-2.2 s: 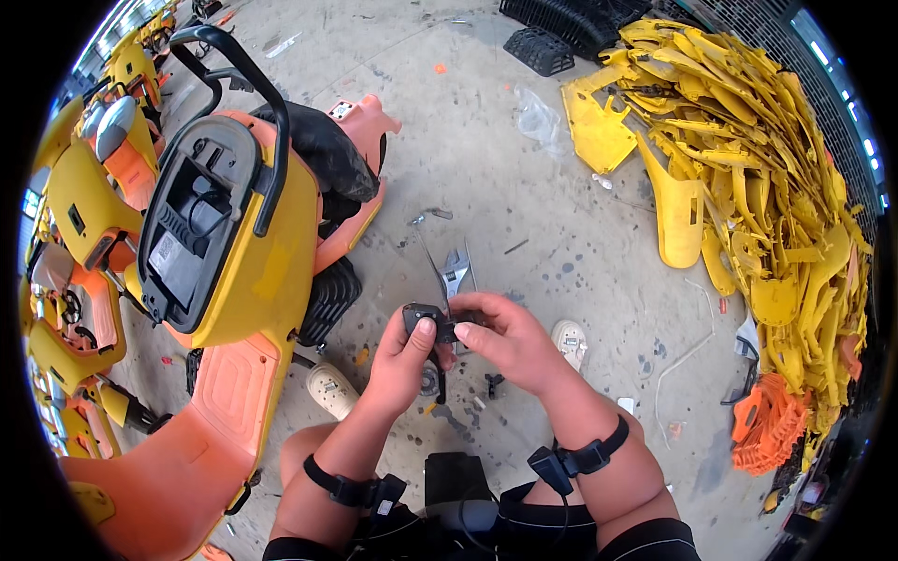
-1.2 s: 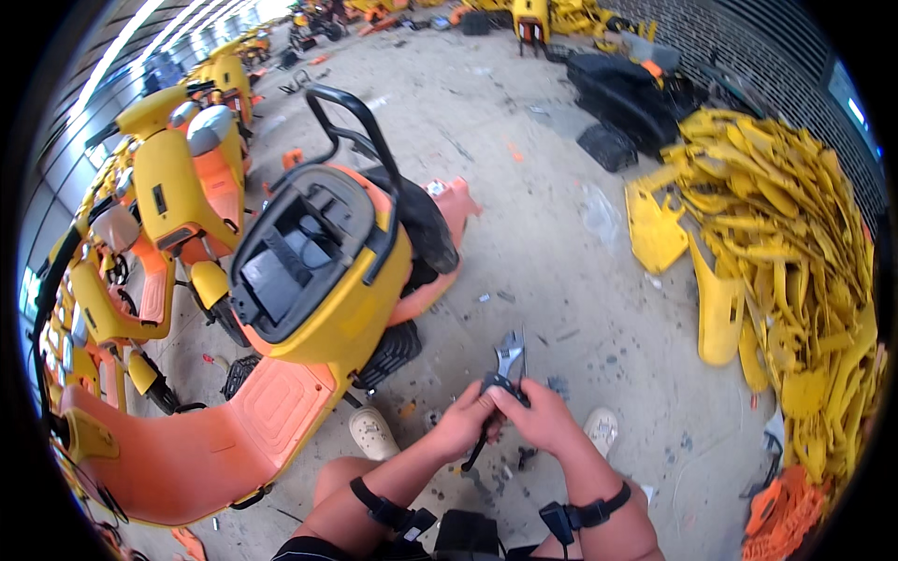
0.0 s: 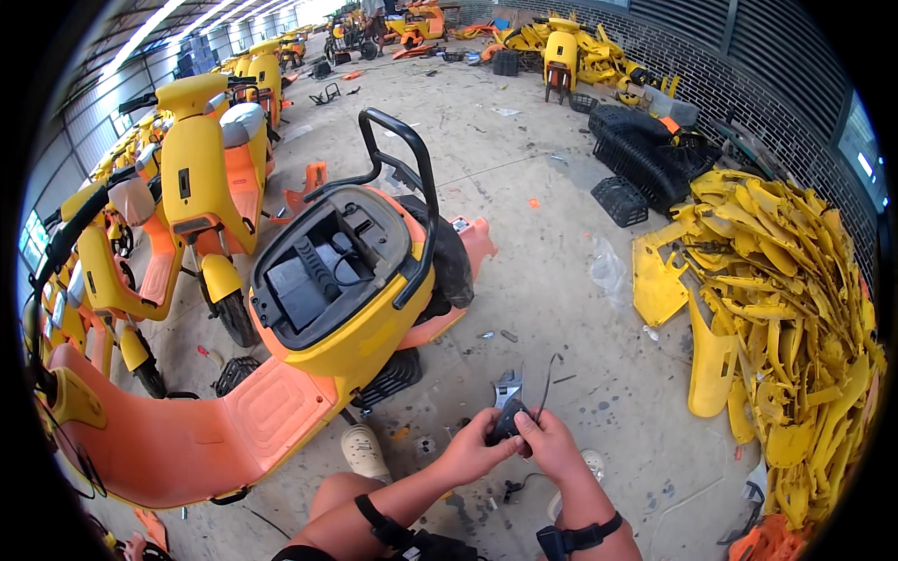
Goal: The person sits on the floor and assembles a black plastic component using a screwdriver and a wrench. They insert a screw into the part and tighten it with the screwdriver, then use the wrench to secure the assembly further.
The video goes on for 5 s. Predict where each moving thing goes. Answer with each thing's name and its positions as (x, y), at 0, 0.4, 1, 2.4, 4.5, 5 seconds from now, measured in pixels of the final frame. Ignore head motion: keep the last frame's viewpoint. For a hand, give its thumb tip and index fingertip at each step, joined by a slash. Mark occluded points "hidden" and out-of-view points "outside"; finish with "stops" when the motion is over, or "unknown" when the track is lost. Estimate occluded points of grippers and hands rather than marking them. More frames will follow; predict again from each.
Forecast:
black brake lever assembly with cable: (509, 419) (510, 424) (503, 416) (503, 411) (438, 397) (434, 391)
left hand: (518, 441)/(509, 424) (523, 445)/(520, 418) (513, 446)/(512, 407) (515, 426)/(508, 405) (423, 385)/(430, 393) (421, 380)/(432, 390)
right hand: (520, 414)/(516, 421) (523, 419)/(518, 425) (519, 405)/(513, 417) (525, 401)/(521, 405) (467, 478)/(472, 481) (481, 464)/(482, 465)

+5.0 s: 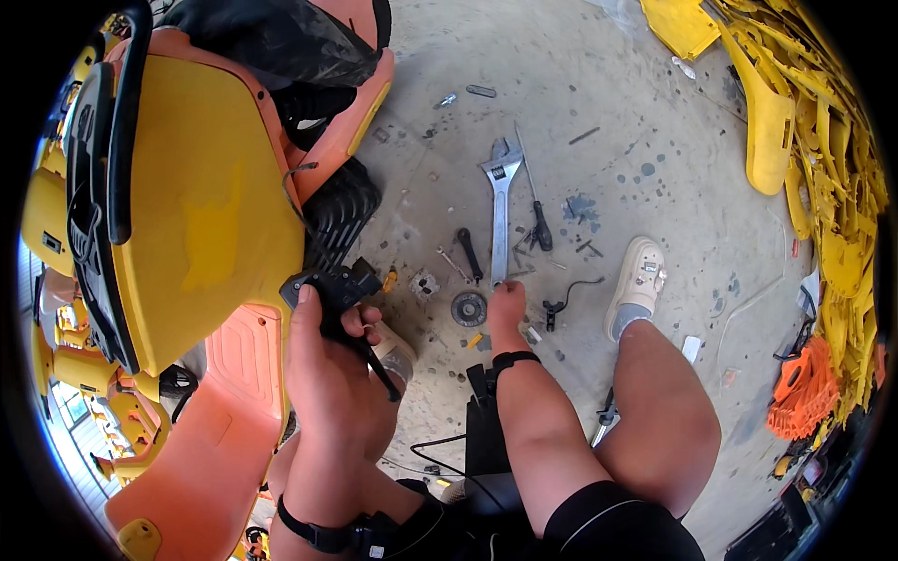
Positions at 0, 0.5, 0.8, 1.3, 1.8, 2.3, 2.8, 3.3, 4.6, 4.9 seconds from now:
black brake lever assembly with cable: (338, 292) (333, 284) (332, 281) (267, 249) (320, 204) (326, 214) (319, 218) (341, 222) (332, 241) (320, 272)
left hand: (302, 289)/(335, 292) (301, 280)/(331, 295) (296, 281)/(327, 284) (232, 250)/(260, 251) (275, 211)/(302, 209) (297, 209)/(329, 216) (290, 215)/(321, 218) (311, 215)/(344, 222) (294, 241)/(325, 243) (291, 265)/(325, 265)
right hand: (503, 284)/(505, 283) (541, 250)/(559, 244) (531, 247)/(551, 243) (309, 483)/(309, 470) unknown

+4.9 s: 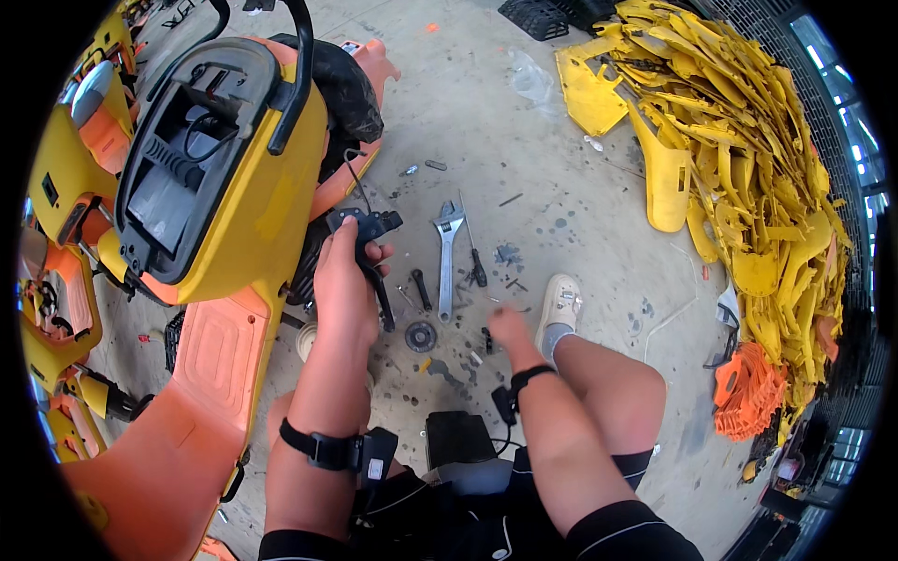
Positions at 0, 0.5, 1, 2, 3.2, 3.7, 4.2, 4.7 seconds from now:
black brake lever assembly with cable: (366, 229) (355, 247) (348, 255) (405, 220) (406, 228) (412, 229) (452, 240) (488, 239)
long black-handled screwdriver: (471, 245) (471, 245) (473, 240) (552, 95) (436, 257) (439, 247) (530, 208) (520, 194)
left hand: (352, 219)/(367, 228) (334, 239)/(348, 250) (332, 246)/(342, 255) (378, 202)/(395, 226) (407, 240)/(418, 226) (411, 243)/(422, 226) (454, 280)/(443, 236) (471, 278)/(454, 233)
right hand: (490, 319)/(494, 321) (465, 325)/(468, 327) (476, 294)/(483, 290) (545, 192)/(538, 189) (469, 304)/(482, 285) (475, 303)/(490, 284) (499, 254)/(495, 257) (489, 257)/(487, 234)

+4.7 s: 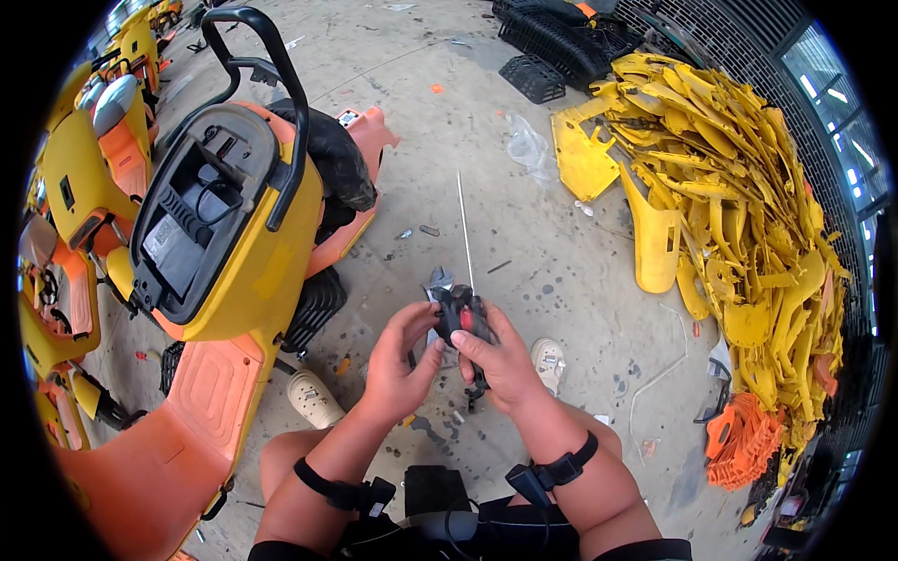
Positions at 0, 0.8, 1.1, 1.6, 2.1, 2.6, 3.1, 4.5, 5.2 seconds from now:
black brake lever assembly with cable: (457, 314) (448, 311) (443, 304) (449, 300) (440, 317) (442, 324) (442, 326) (439, 310) (432, 317)
long black-handled screwdriver: (471, 285) (472, 291) (468, 280) (477, 271) (453, 281) (444, 276) (447, 279) (451, 277) (455, 284)
left hand: (441, 348)/(427, 308) (429, 322)/(415, 318) (426, 315)/(413, 310) (423, 309)/(423, 296) (420, 321)/(416, 329) (420, 320)/(427, 324) (415, 312)/(427, 326) (416, 308)/(429, 322) (412, 310)/(422, 338)
right hand: (455, 332)/(459, 309) (444, 347)/(457, 309) (440, 343)/(458, 303) (450, 342)/(473, 295) (435, 352)/(452, 308) (440, 358)/(455, 310) (440, 359)/(456, 308) (441, 345)/(453, 298) (444, 353)/(451, 304)

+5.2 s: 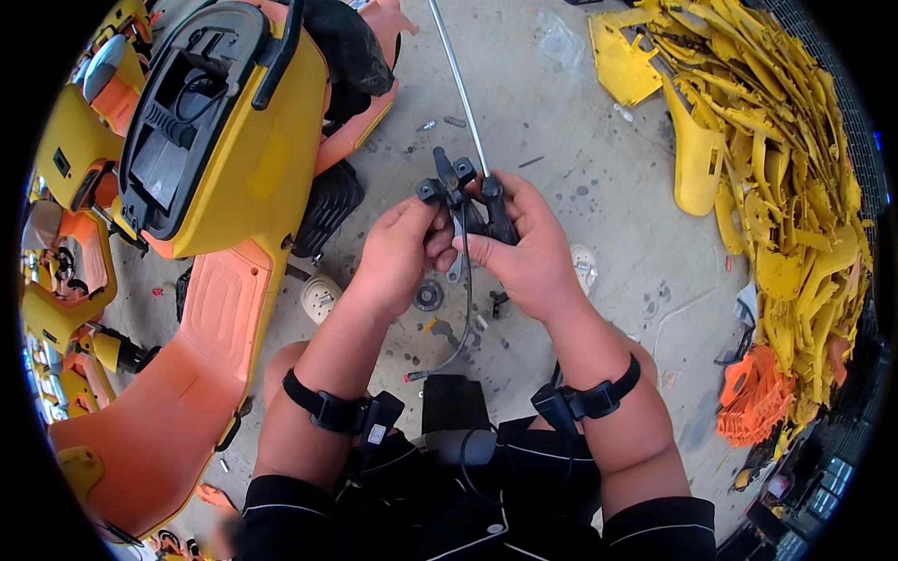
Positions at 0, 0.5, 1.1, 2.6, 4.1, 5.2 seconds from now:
black brake lever assembly with cable: (453, 198) (460, 190) (462, 189) (481, 216) (478, 245) (481, 251)
long black-handled screwdriver: (481, 157) (491, 159) (492, 160) (497, 157) (503, 173) (477, 156)
left hand: (428, 189)/(440, 224) (444, 204)/(436, 220) (438, 188)/(448, 218) (465, 237)/(467, 249) (457, 255)/(457, 292) (454, 259)/(464, 257)
right hand: (467, 241)/(476, 182) (470, 240)/(485, 179) (469, 243)/(487, 180) (460, 267)/(477, 183) (466, 299)/(462, 210) (452, 308)/(478, 201)

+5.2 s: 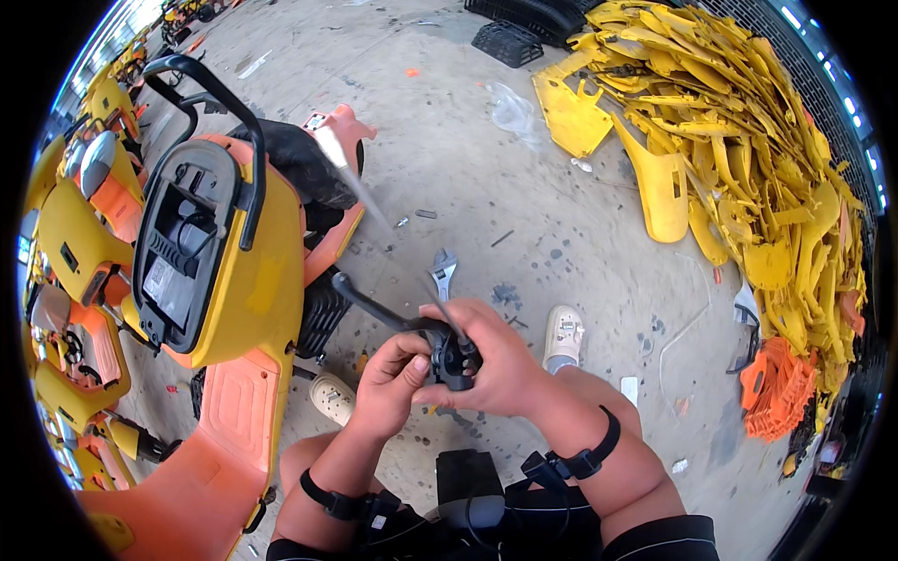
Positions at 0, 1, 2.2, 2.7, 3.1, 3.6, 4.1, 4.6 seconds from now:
black brake lever assembly with cable: (441, 349) (458, 345) (460, 328) (453, 332) (456, 328) (458, 325) (457, 331) (456, 311)
long black-handled screwdriver: (421, 275) (436, 278) (470, 269) (458, 272) (464, 267) (472, 263) (465, 265) (466, 250)
left hand: (421, 358)/(431, 355) (424, 334)/(454, 342) (435, 332)/(448, 334) (426, 325)/(458, 335) (428, 332)/(452, 340) (429, 328)/(449, 339) (430, 324)/(449, 349) (434, 326)/(447, 326)
right hand: (421, 399)/(428, 311) (436, 393)/(442, 302) (438, 376)/(451, 292) (433, 381)/(446, 294) (434, 375)/(448, 292) (437, 372)/(451, 291) (434, 377)/(447, 299) (436, 344)/(450, 291)

